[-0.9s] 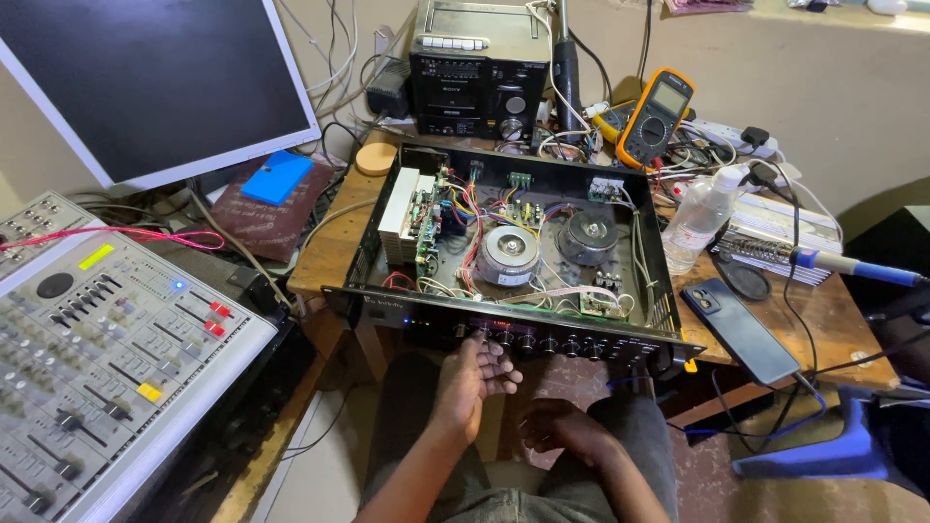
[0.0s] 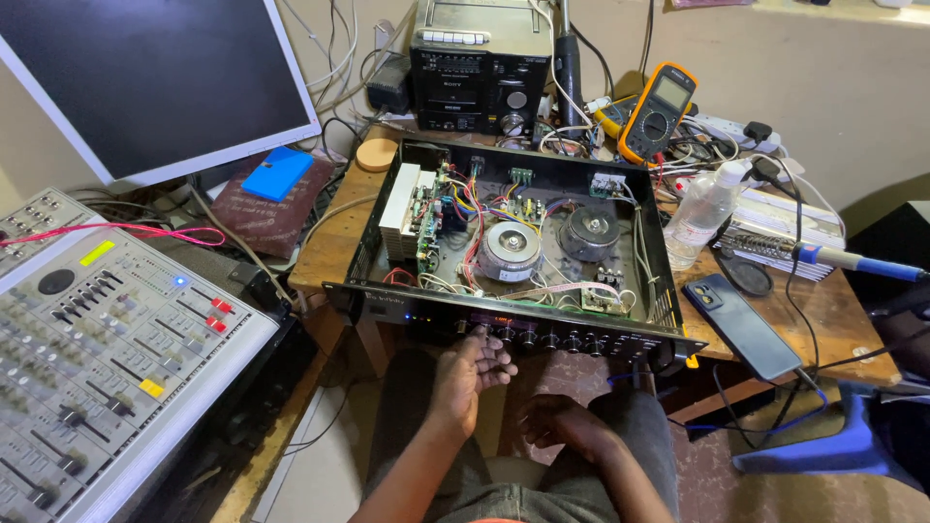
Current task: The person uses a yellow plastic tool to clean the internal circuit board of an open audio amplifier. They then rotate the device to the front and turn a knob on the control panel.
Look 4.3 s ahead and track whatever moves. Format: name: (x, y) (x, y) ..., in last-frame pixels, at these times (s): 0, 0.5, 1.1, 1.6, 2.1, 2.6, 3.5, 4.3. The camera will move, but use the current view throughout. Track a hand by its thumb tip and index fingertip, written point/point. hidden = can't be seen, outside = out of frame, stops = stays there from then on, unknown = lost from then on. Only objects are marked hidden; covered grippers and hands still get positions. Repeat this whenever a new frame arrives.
left hand: (482, 330)/(499, 346) (477, 328)/(500, 343) (478, 331)/(500, 344) (470, 330)/(489, 345) (462, 327)/(479, 346) (457, 327)/(470, 344) (455, 328)/(476, 347) (457, 336)/(465, 348)

